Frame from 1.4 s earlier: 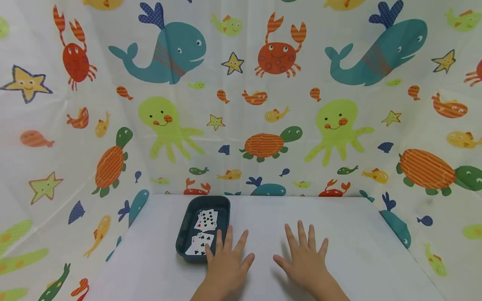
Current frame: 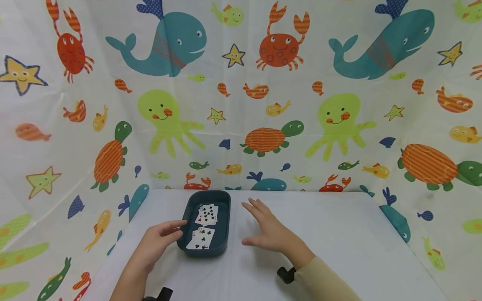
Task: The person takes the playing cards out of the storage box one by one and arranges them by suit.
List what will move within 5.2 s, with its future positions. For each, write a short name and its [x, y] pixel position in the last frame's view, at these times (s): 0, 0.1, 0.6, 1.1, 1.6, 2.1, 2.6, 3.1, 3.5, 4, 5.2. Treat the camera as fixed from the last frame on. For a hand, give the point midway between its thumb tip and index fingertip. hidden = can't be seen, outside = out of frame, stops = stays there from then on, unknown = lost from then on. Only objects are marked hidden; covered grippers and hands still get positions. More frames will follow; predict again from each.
nine of spades playing card: [210, 213] [210, 213] [210, 213] [210, 213] [210, 213] [210, 213] [210, 213] [206, 213] [205, 213] [204, 213] [200, 209]
right hand: [236, 223] [233, 222] [218, 216] [212, 214] [203, 213] [195, 213] [194, 215] [194, 216] [196, 216] [195, 215] [190, 209]

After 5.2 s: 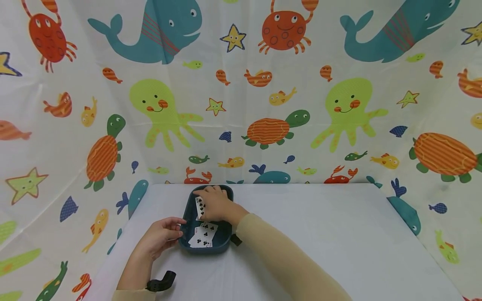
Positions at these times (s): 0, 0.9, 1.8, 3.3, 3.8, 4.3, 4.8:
nine of spades playing card: [201, 207] [218, 202] [245, 204] [247, 208] stops
right hand: [190, 206] [207, 201] [235, 203] [232, 203] [218, 201] [201, 208] [193, 208]

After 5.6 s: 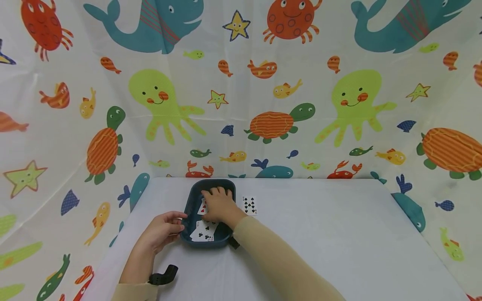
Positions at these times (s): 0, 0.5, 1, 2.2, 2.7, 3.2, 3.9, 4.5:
red hearts playing card: [203, 207] [204, 209] [203, 208] [207, 199] [216, 198] [230, 199] [251, 202] [267, 206]
right hand: [197, 204] [198, 208] [197, 206] [198, 197] [208, 197] [222, 197] [243, 201] [259, 205]

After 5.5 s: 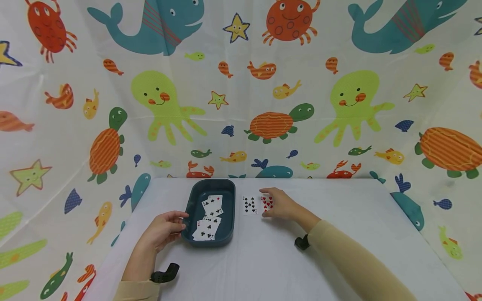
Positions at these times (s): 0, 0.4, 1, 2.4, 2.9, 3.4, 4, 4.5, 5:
right hand: [256, 203] [245, 203] [219, 208] [200, 212] [201, 210] [201, 211] stops

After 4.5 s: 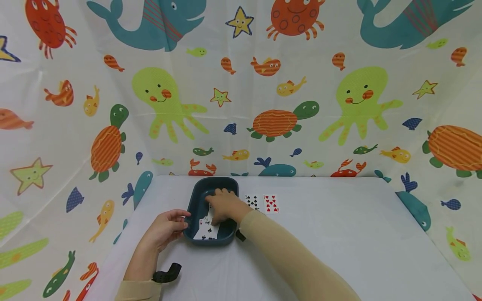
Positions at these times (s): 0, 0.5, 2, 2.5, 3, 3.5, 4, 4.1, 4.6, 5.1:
black four playing card: [211, 211] [211, 210] [212, 203] [221, 203] [237, 202] [259, 204] [277, 203] [280, 203] [288, 204] [288, 203]
right hand: [203, 213] [202, 212] [200, 203] [209, 202] [226, 201] [248, 204] [268, 203] [271, 203] [278, 204] [280, 204]

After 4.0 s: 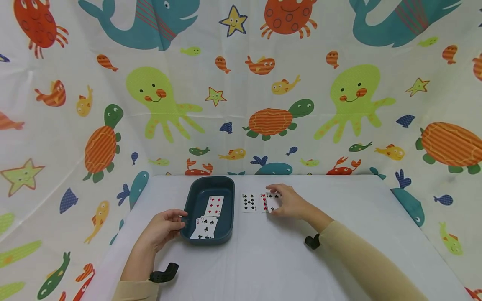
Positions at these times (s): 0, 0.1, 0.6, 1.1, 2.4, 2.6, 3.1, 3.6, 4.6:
black four playing card: [273, 201] [276, 201] [284, 202] stops
right hand: [264, 201] [267, 202] [275, 203] [276, 202] [226, 203] [216, 204] [203, 203] [203, 205] [204, 207]

